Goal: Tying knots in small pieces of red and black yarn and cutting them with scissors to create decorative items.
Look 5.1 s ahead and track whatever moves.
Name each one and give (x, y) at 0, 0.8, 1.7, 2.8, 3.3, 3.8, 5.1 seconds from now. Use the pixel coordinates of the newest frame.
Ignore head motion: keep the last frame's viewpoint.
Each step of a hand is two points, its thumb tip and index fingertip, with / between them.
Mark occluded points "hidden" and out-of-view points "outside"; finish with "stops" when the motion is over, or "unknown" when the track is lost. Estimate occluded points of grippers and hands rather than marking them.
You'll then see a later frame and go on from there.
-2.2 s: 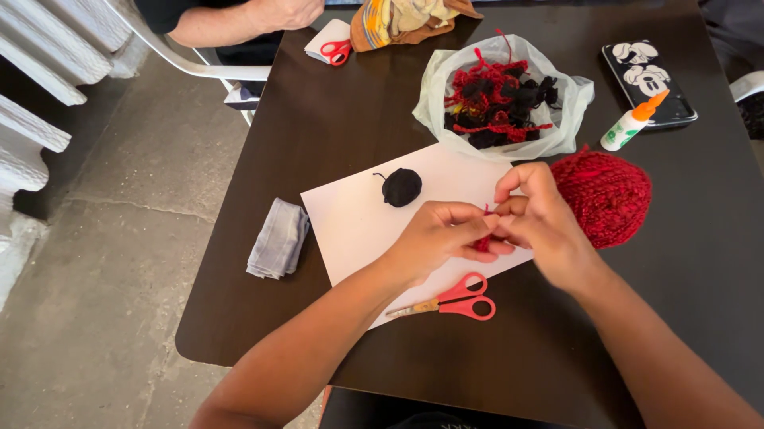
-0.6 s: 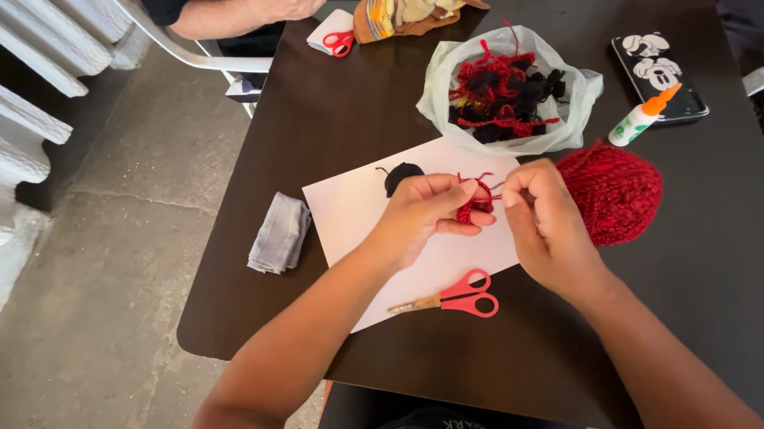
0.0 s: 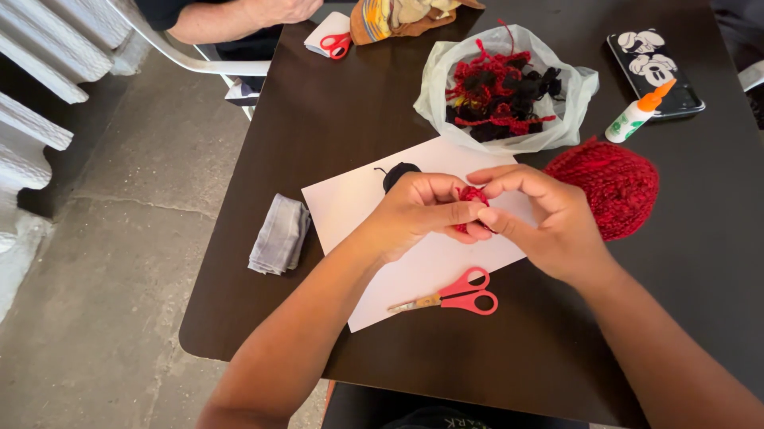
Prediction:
small red yarn bundle: (472, 206) (475, 226) (427, 197) (421, 188) (417, 174) (428, 189) (444, 194)
pink-handled scissors: (445, 297) (445, 297) (441, 297) (489, 213) (493, 216) (500, 199) (459, 277)
left hand: (482, 213)/(482, 212) (485, 235)/(486, 231) (432, 202)/(441, 204) (425, 194)/(435, 194) (423, 183)/(431, 182) (433, 198)/(440, 196) (457, 201)/(462, 203)
right hand: (482, 217)/(484, 200) (486, 224)/(489, 224) (482, 301)/(484, 297) (513, 246)/(457, 280) (513, 279)/(461, 285) (513, 247)/(491, 268) (480, 220)/(479, 217)

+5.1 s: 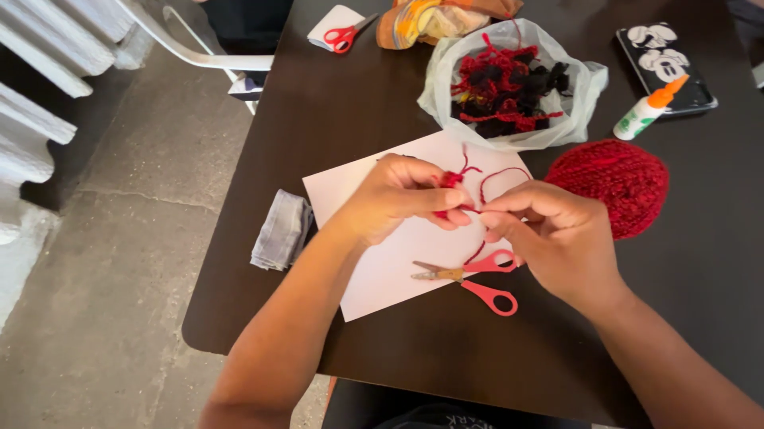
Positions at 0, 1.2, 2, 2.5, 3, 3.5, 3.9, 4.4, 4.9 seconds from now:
small red yarn bundle: (451, 191) (469, 191) (471, 181) (472, 183) (473, 188) (474, 189) (463, 184) (471, 192) (485, 241)
left hand: (464, 198)/(469, 200) (482, 214)/(479, 216) (482, 193)/(487, 196) (480, 200)/(481, 201) (484, 208)/(481, 208) (483, 206)/(481, 208) (467, 178)/(472, 188) (453, 197)/(482, 185) (480, 244)/(495, 232)
right hand: (487, 217)/(486, 214) (501, 194)/(498, 213) (507, 198)/(499, 200) (495, 200)/(495, 196) (511, 200)/(505, 203) (504, 197)/(503, 200) (531, 196)/(543, 209) (557, 196)/(572, 212) (495, 232)/(487, 221)

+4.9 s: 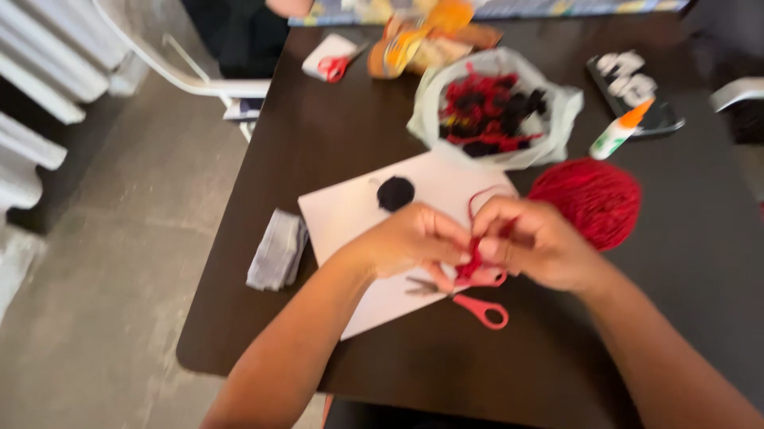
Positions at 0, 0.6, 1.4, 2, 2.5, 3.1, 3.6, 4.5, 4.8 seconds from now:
small red yarn bundle: (470, 259) (468, 234) (477, 223) (463, 212) (455, 203) (443, 178) (447, 176) (471, 199) (461, 190)
left hand: (465, 261)/(479, 250) (460, 248)/(442, 223) (465, 233)/(460, 197) (466, 233)/(463, 231) (455, 211)/(449, 211) (440, 200)/(446, 194) (445, 189)/(452, 193) (466, 216)/(473, 205) (459, 203)/(466, 199)
right hand: (479, 250)/(472, 239) (487, 231)/(472, 204) (485, 238)/(476, 237) (483, 225)/(482, 224) (470, 230)/(474, 244) (494, 227)/(485, 211) (492, 222)/(494, 224) (482, 231)/(484, 233) (499, 221)/(497, 225)

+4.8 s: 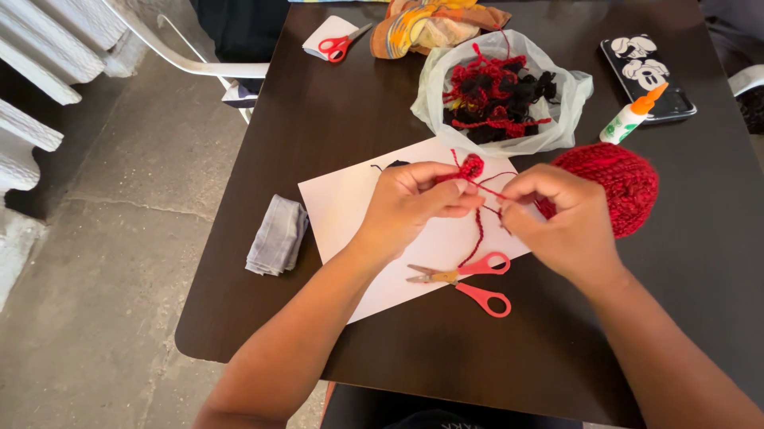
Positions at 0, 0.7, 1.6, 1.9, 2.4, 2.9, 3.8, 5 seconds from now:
small red yarn bundle: (467, 170) (468, 188) (462, 207) (471, 216) (448, 251) (436, 252) (461, 208) (469, 204)
left hand: (464, 184)/(472, 180) (468, 196)/(464, 196) (468, 218)/(465, 208) (462, 240)/(481, 222) (447, 235)/(456, 248) (435, 228)/(432, 234) (470, 214)/(473, 203) (470, 189)/(473, 188)
right hand: (506, 203)/(503, 207) (471, 207)/(478, 224) (477, 216)/(482, 224) (481, 218)/(493, 228) (464, 251)/(478, 262) (444, 266)/(454, 264) (481, 192)/(474, 198) (476, 199)/(480, 191)

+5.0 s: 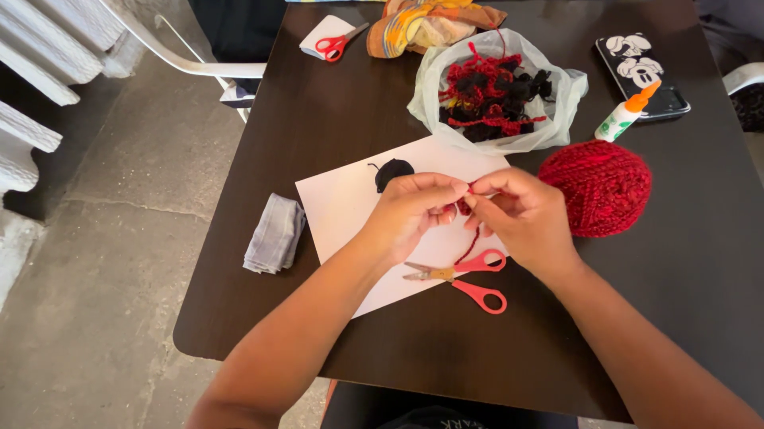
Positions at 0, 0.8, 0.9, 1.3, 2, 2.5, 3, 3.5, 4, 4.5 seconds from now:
small red yarn bundle: (464, 203) (471, 202) (474, 209) (478, 207) (465, 196) (465, 194) (470, 202) (476, 211) (483, 206) (483, 176)
white paper sheet: (415, 219) (415, 219) (415, 219) (415, 219) (415, 219) (449, 239) (454, 234) stops
left hand: (465, 188)/(468, 187) (468, 194)/(470, 188) (473, 198)/(475, 192) (472, 204)/(476, 197) (457, 190)/(462, 188) (458, 186)/(462, 192) (460, 193)/(460, 201) (467, 199)/(468, 206) (461, 196)/(459, 208) (448, 187)/(449, 195)
right hand: (471, 198)/(476, 189) (493, 188)/(491, 177) (484, 195)/(476, 193) (507, 209)/(507, 212) (468, 208)/(479, 183) (491, 277)/(523, 286) (505, 285)/(504, 282) (522, 226)/(506, 200) (510, 200)/(502, 210) (511, 182)/(515, 196)

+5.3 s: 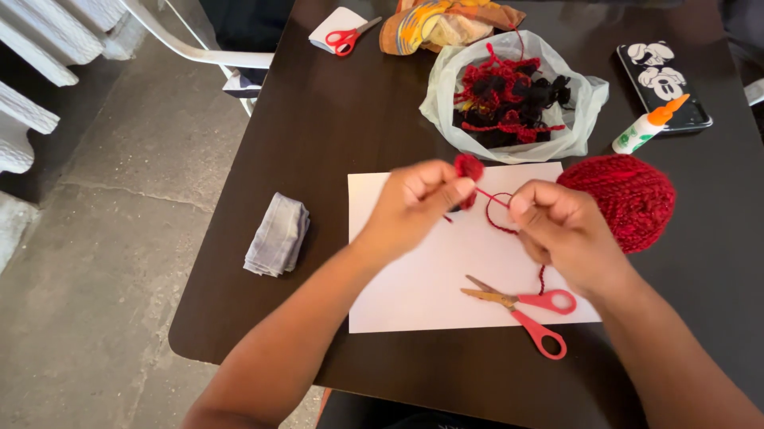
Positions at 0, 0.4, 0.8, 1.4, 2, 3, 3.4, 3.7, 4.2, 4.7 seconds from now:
small red yarn bundle: (468, 172) (477, 193) (495, 211) (494, 203) (483, 201) (501, 197) (474, 190) (462, 133) (483, 103) hidden
left hand: (471, 181)/(466, 197) (489, 213)/(491, 204) (495, 229)/(487, 224) (486, 219)/(492, 203) (481, 209)/(479, 209) (490, 202)/(494, 200) (482, 201)/(484, 193) (470, 140)/(460, 126) (460, 132)/(469, 138) (457, 165)/(481, 169)
right hand: (518, 202)/(521, 222) (551, 191)/(549, 226) (547, 190)/(536, 227) (506, 211)/(502, 203) (497, 209)/(498, 208) (507, 205)/(510, 216) (494, 213)/(493, 211) (481, 242)/(476, 244) (476, 268)/(470, 272) (531, 203)/(536, 198)

